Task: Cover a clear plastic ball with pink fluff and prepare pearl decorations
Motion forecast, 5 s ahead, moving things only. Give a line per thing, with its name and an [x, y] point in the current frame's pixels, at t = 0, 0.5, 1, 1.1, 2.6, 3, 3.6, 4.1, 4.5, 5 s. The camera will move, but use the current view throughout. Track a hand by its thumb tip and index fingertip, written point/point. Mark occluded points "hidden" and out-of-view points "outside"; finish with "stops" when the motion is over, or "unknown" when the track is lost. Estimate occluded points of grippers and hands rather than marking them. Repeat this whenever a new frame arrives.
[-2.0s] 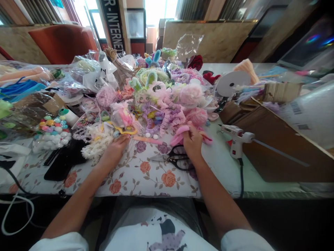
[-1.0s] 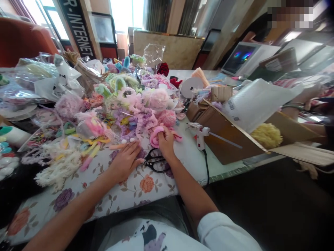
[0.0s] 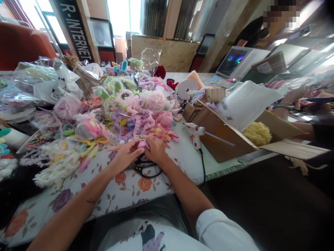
white spool of pearl string: hidden hidden hidden hidden [171, 107] [171, 105] [181, 69] [130, 128] [133, 144] [115, 144]
pink fuzzy pipe cleaner: [142, 144] [130, 148] [128, 157] [129, 155] [138, 150] stops
left hand: [144, 147]/[144, 141] [116, 154]/[120, 153] [113, 158]/[118, 153] [116, 157]/[121, 157] [123, 139]/[122, 132] [123, 139]/[124, 132] [121, 140]/[122, 132] [109, 138]/[118, 134] [128, 151]/[128, 139] [115, 147]/[124, 142]
right hand: [142, 144]/[140, 138] [146, 145]/[139, 141] [146, 149]/[142, 146] [144, 148]/[143, 148] [160, 94]/[162, 94] [159, 94]/[161, 93] [183, 60]/[185, 63] [134, 114]/[132, 116] [129, 137]/[133, 137] [132, 139]/[133, 144]

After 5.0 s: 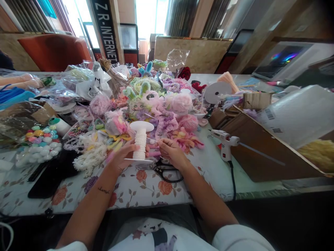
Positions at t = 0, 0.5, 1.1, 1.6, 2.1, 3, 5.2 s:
white spool of pearl string: [140, 143] [145, 167] [134, 167] [136, 150] [119, 136] [123, 136] [123, 136]
left hand: [142, 147]/[149, 142] [146, 178]/[151, 170] [133, 177]/[141, 169] [133, 159]/[136, 150] [128, 137]/[124, 131] [134, 146]/[132, 148] [150, 145]/[152, 144]
right hand: [158, 141]/[158, 146] [175, 133]/[175, 140] [191, 124]/[193, 129] [202, 138]/[196, 146] [192, 128]/[192, 135] [171, 134]/[170, 129] [200, 105]/[204, 105]

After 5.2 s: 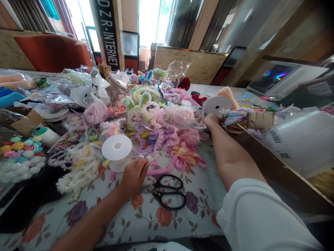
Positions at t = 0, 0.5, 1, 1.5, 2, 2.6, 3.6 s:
green-handled pliers: hidden [212, 127] [211, 117] [160, 143] [159, 152] [180, 142] [164, 159]
left hand: [148, 164]/[150, 162] [142, 162]/[146, 159] [142, 160]/[143, 158] [150, 171]/[149, 175] [152, 172]/[149, 177] [142, 159]/[141, 161] [141, 169]/[145, 166]
right hand: [201, 117]/[204, 118] [207, 113]/[211, 112] [214, 98]/[217, 98] [184, 158]/[179, 146] [157, 168]/[155, 156] [175, 153]/[170, 145] [177, 161]/[170, 153]

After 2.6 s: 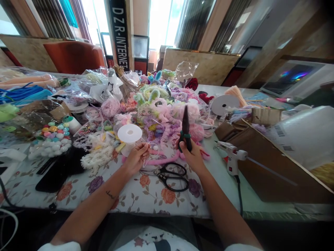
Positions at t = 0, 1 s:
green-handled pliers: [185, 132] [170, 151]
left hand: [151, 144]/[150, 147] [149, 154]/[153, 153]
right hand: [180, 141]/[175, 135] [182, 152]/[176, 145]

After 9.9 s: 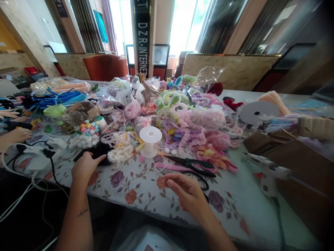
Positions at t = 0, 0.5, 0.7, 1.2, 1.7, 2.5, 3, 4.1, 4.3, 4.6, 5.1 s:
black smartphone: [100, 153] [104, 148] [111, 153] [136, 170] [172, 162] stops
left hand: [104, 154]/[92, 155] [113, 149]/[105, 154] unknown
right hand: [168, 180]/[163, 179] [159, 186]/[154, 188] [157, 187]/[153, 188] [167, 178]/[160, 173] [188, 174]/[182, 163] [183, 173]/[182, 160] [174, 188]/[184, 161] [188, 171]/[189, 160] [188, 171]/[188, 159] [189, 170]/[187, 159] [192, 180]/[187, 172]

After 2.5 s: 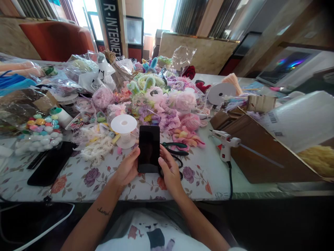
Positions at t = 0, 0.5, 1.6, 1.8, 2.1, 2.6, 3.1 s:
right hand: [159, 157]/[159, 145] [152, 172]/[161, 145] [164, 154]/[165, 143] [164, 154]/[164, 143] [165, 153]/[164, 143] [168, 161]/[165, 155] [163, 165]/[162, 160]

